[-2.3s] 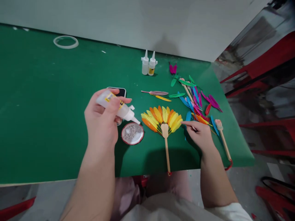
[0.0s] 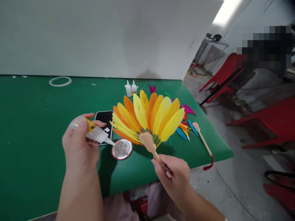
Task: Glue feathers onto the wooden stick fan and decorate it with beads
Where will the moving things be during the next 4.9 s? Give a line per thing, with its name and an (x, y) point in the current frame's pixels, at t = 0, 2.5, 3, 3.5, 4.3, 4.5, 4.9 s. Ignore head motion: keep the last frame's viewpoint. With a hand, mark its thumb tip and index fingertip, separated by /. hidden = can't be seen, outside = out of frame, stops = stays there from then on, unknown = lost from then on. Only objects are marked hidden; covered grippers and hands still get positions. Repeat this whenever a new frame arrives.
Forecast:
clear glue bottle with yellow label: (94, 131) (130, 122) (130, 124) (113, 143) (64, 157) (55, 167) (60, 145)
pink tweezers: (168, 174) hidden hidden hidden (138, 130) (139, 131) (145, 122)
right hand: (155, 161)/(156, 169) (128, 127)/(125, 129) (129, 130)/(124, 128) (125, 143)/(122, 151) (132, 119)/(127, 127) (134, 117)/(128, 126) (145, 109)/(137, 119)

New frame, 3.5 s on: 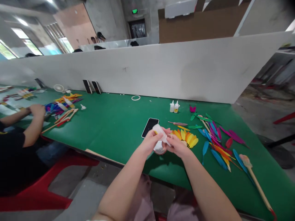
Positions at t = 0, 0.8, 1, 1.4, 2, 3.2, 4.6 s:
clear glue bottle with yellow label: (159, 134) (148, 127) (148, 128) (146, 123) (149, 126) (150, 122) (147, 122)
pink tweezers: hidden (174, 135) (175, 136) (181, 131) (175, 134) (211, 125) (177, 135)
left hand: (163, 132)/(166, 131) (145, 116)/(157, 120) (147, 122)/(157, 120) (145, 113)/(150, 119) (143, 117)/(151, 119) (147, 122)/(153, 122) (142, 121)/(152, 124)
right hand: (166, 137)/(162, 143) (172, 126)/(167, 130) (173, 125)/(168, 130) (183, 121)/(175, 127) (177, 124)/(169, 130) (222, 126)/(213, 123) (179, 126)/(178, 130)

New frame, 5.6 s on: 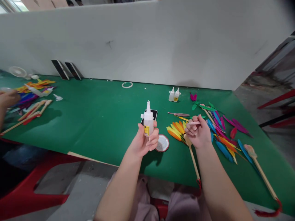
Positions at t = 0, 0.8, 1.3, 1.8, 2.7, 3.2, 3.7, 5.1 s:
clear glue bottle with yellow label: (148, 122) (155, 117) (142, 113) stops
pink tweezers: (194, 123) (178, 133) (173, 137) stops
left hand: (144, 123)/(157, 126) (158, 122)/(156, 121) (138, 113)/(147, 116) (135, 114)/(145, 115) stops
right hand: (199, 115)/(196, 122) (174, 136)/(172, 132) (169, 138)/(167, 136) (168, 140)/(165, 138) stops

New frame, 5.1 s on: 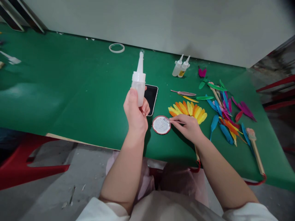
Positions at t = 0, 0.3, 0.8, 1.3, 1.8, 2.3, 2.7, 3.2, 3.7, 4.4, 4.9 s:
clear glue bottle with yellow label: (138, 85) (151, 88) (176, 108) (181, 111) (181, 113) (177, 113) (179, 115) (180, 116) (180, 117) (178, 116) (177, 109)
pink tweezers: (175, 121) (191, 114) (251, 108) (247, 98) (230, 99) (238, 98) (248, 100) (247, 100) (248, 102) (243, 107) (250, 99)
left hand: (131, 86)/(146, 89) (147, 89)/(155, 96) (173, 109)/(175, 110) (177, 116)/(181, 110) (173, 108)/(181, 124) (169, 107)/(180, 122) (171, 108)/(179, 125) (173, 108)/(178, 128) (174, 110)/(178, 129) (172, 109)/(176, 127) (173, 110)/(178, 114)
right hand: (172, 122)/(169, 121) (187, 115)/(186, 113) (233, 107)/(265, 99) (252, 97)/(244, 99) (238, 96)/(231, 98) (244, 97)/(240, 96) (247, 100)/(249, 96) (249, 100)/(248, 97) (250, 101)/(249, 98) (247, 103)/(240, 103) (264, 94)/(243, 95)

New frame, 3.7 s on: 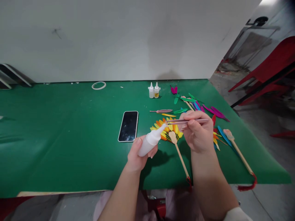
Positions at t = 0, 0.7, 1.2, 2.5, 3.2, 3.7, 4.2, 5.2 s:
clear glue bottle with yellow label: (149, 142) (147, 141) (145, 135) (134, 131) (143, 125) stops
pink tweezers: (187, 122) (186, 126) (192, 117) (171, 143) (177, 139) (178, 139) (178, 137) (181, 141)
left hand: (141, 138)/(151, 153) (138, 137)/(149, 151) (139, 138)/(150, 138) (146, 134)/(136, 123) (148, 128)/(145, 121) (151, 130)/(147, 123) (149, 130)/(144, 119) (167, 141)/(160, 126)
right hand: (188, 121)/(187, 119) (187, 122)/(184, 123) (198, 112)/(187, 115) (167, 146)/(164, 142) (170, 141)/(168, 138) (170, 140)/(168, 138) (171, 139)/(170, 135) (172, 145)/(172, 139)

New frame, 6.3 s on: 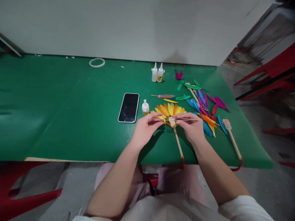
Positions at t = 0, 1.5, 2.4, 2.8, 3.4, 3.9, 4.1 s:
pink tweezers: (184, 119) (187, 121) (186, 120) (182, 120) (174, 124) (180, 123) (181, 124)
left hand: (164, 122)/(163, 115) (160, 117)/(164, 118) (157, 116)/(159, 107) (130, 103)/(131, 106) (150, 110)/(145, 99) (136, 107)/(132, 99) (143, 111)/(145, 116)
right hand: (176, 120)/(178, 117) (177, 124)/(180, 119) (176, 123)/(178, 119) (173, 121)/(174, 118) (167, 126)/(167, 123) (171, 125)/(172, 122) (172, 126)/(173, 121)

